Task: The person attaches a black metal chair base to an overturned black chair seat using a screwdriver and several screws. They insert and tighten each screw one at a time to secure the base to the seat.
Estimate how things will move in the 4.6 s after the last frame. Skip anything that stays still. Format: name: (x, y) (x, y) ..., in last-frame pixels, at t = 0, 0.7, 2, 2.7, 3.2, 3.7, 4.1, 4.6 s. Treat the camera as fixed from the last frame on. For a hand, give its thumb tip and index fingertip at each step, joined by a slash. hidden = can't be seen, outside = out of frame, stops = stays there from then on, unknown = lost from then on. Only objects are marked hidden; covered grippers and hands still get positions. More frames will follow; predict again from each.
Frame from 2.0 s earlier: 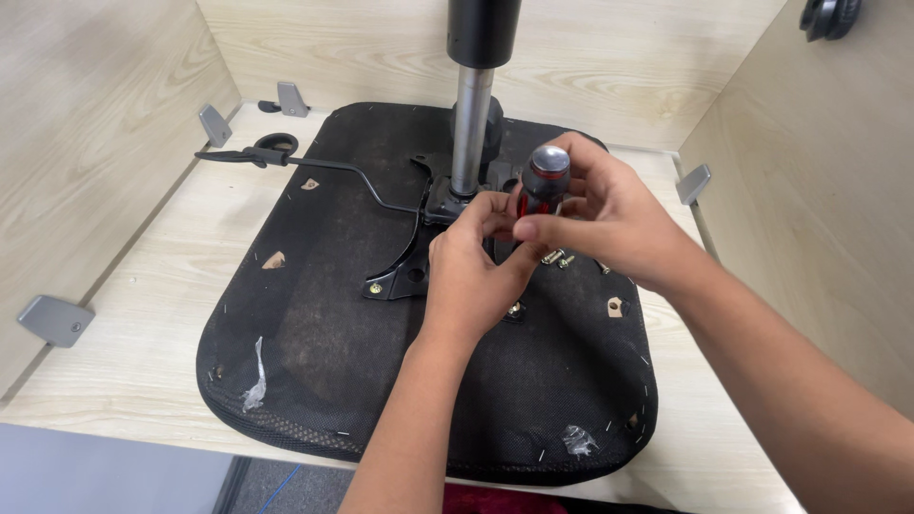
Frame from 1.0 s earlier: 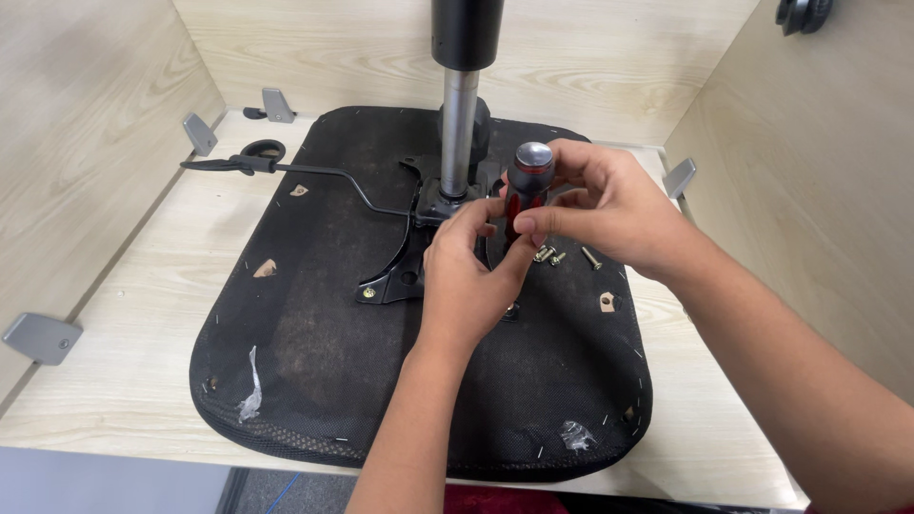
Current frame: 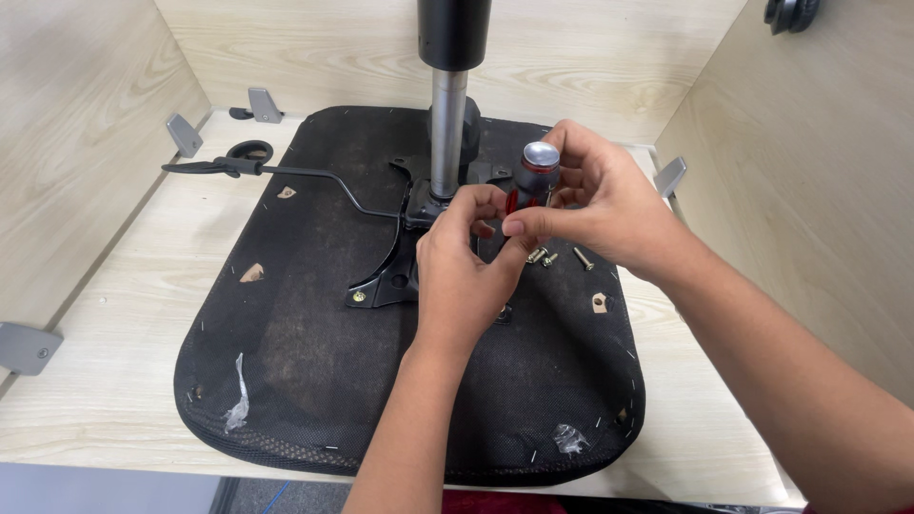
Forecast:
right hand: (510, 227)/(527, 182) (521, 228)/(521, 187) (535, 222)/(510, 175) (525, 231)/(506, 192) (531, 231)/(505, 183) (511, 238)/(534, 200) (524, 223)/(500, 182) (508, 241)/(527, 196)

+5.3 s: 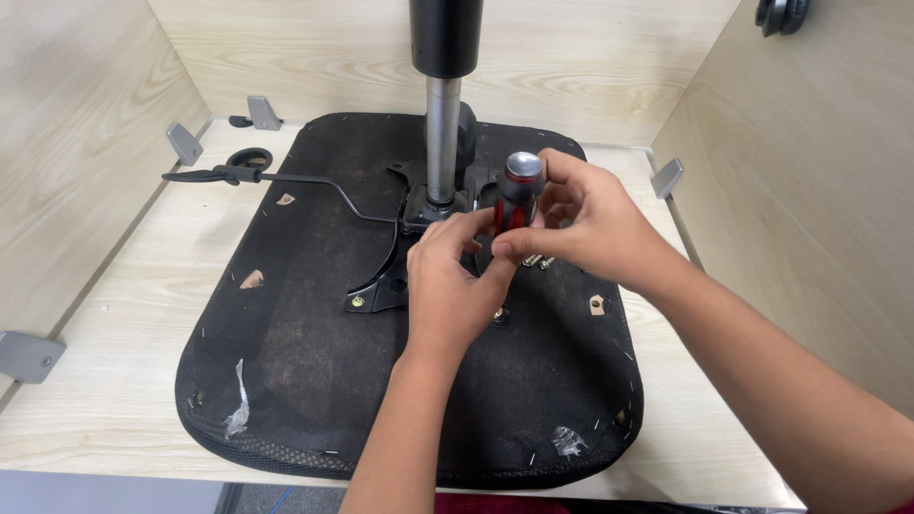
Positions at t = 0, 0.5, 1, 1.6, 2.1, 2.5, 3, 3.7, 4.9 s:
left hand: (519, 244)/(501, 214) (528, 245)/(502, 223) (523, 248)/(500, 220) (515, 248)/(493, 216) (517, 238)/(493, 213) (521, 245)/(500, 212) (518, 244)/(492, 220) (499, 316)/(490, 305) (513, 310)/(491, 288)
right hand: (500, 252)/(513, 208) (508, 241)/(509, 205) (503, 241)/(481, 202) (495, 250)/(516, 206) (510, 232)/(494, 190) (504, 245)/(505, 201) (507, 234)/(484, 188) (506, 232)/(508, 186) (479, 247)/(519, 184)

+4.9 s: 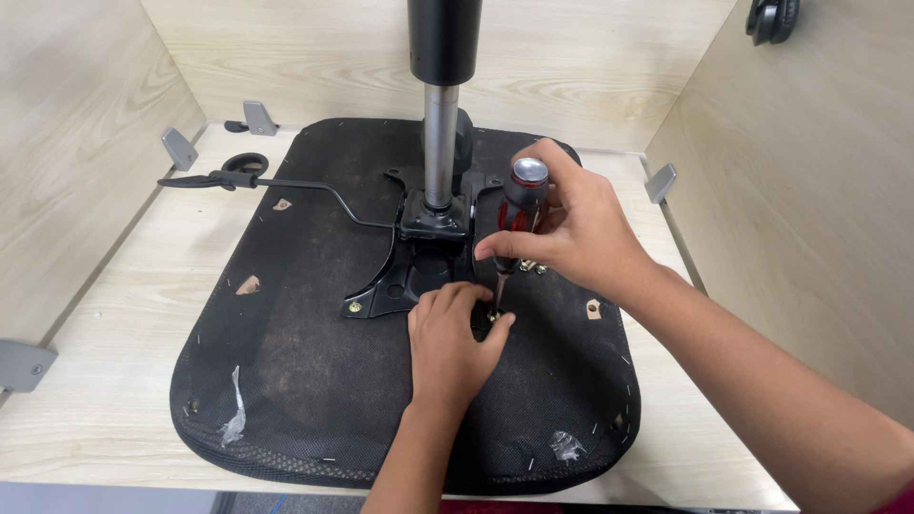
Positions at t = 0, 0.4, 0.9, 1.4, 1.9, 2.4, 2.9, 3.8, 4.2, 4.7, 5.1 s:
red and black screwdriver: (516, 226) (511, 224) (508, 223) (511, 228) (506, 227) (509, 228) (509, 227) (507, 224) (506, 225) (490, 221) (503, 217)
left hand: (509, 317)/(487, 295) (510, 244)/(489, 223) (527, 247)/(487, 216) (516, 239)/(503, 216) (523, 246)/(513, 217) (518, 242)/(507, 215) (520, 246)/(517, 214) (522, 248)/(507, 226) (528, 267)/(496, 207) (490, 324)/(482, 307) (502, 322)/(486, 311)
right hand: (476, 254)/(516, 191) (476, 245)/(512, 192) (506, 232)/(501, 195) (493, 229)/(486, 185) (502, 244)/(499, 204) (484, 244)/(504, 199) (498, 247)/(489, 206) (510, 234)/(490, 194) (498, 244)/(495, 197) (478, 240)/(487, 189) (481, 231)/(494, 187)

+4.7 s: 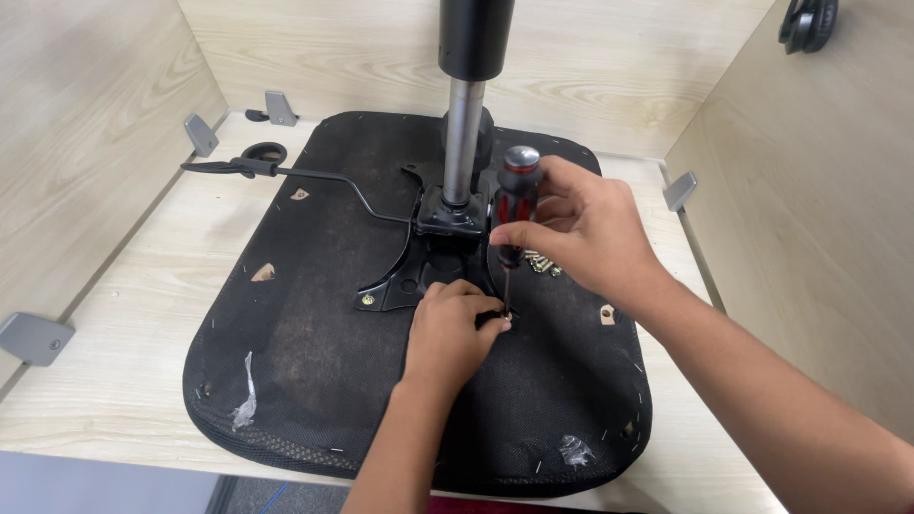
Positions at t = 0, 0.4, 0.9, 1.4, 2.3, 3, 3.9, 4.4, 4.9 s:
red and black screwdriver: (513, 220) (526, 216) (529, 219) (543, 217) (535, 214) (542, 219) (526, 217) (539, 215) (524, 220)
right hand: (499, 238)/(511, 187) (503, 229)/(518, 186) (521, 230)/(513, 174) (516, 223)/(555, 162) (520, 229)/(532, 165) (544, 214)/(516, 164) (500, 234)/(524, 182) (544, 220)/(522, 171) (509, 242)/(521, 192)

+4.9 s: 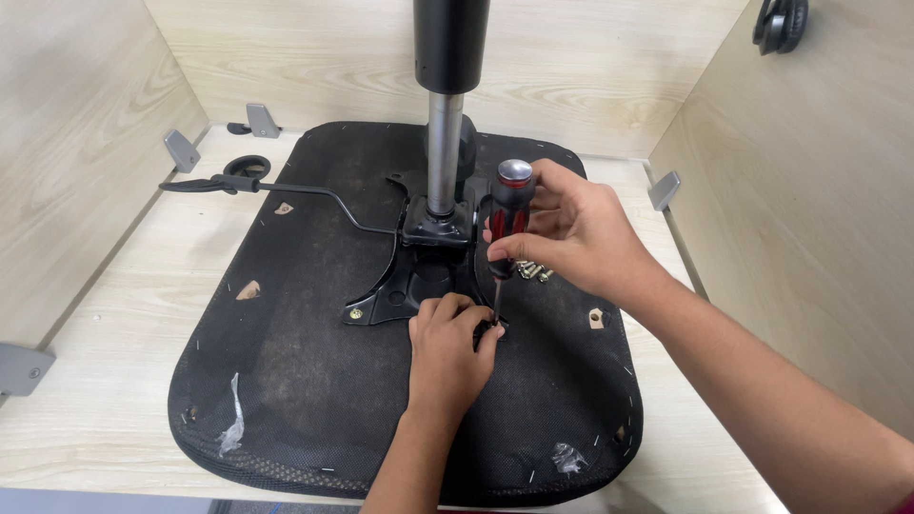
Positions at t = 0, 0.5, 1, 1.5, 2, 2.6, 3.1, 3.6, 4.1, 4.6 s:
red and black screwdriver: (507, 230) (526, 226) (509, 234) (511, 234) (531, 225) (519, 229) (540, 232) (541, 234) (527, 235) (522, 229)
right hand: (492, 253)/(503, 202) (514, 231)/(517, 143) (500, 256)/(486, 194) (492, 255)/(511, 185) (542, 229)/(527, 145) (505, 242)/(520, 188) (531, 225)/(535, 167) (527, 234)/(532, 201) (520, 255)/(505, 207) (503, 245)/(522, 200)

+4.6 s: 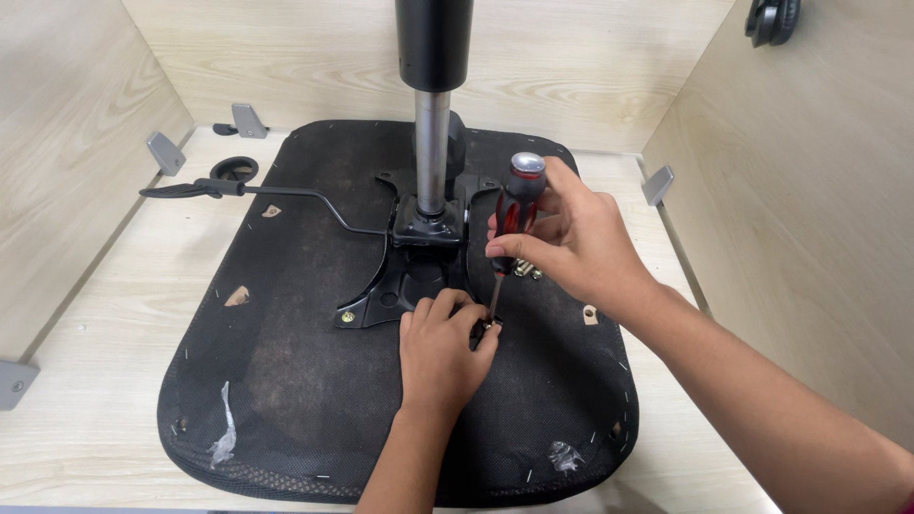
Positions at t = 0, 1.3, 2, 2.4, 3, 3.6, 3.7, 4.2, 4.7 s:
left hand: (495, 328)/(484, 317) (497, 326)/(485, 318) (493, 325)/(486, 317) (494, 326)/(485, 317) (513, 262)/(479, 221) (525, 251)/(505, 232) (521, 252)/(503, 237) (523, 260)/(503, 232) (523, 255)/(513, 236)
right hand: (492, 242)/(511, 196) (508, 237)/(512, 147) (522, 229)/(503, 143) (500, 243)/(499, 193) (491, 237)/(505, 187) (517, 230)/(491, 198) (516, 230)/(492, 195) (492, 229)/(513, 189) (507, 231)/(499, 193)

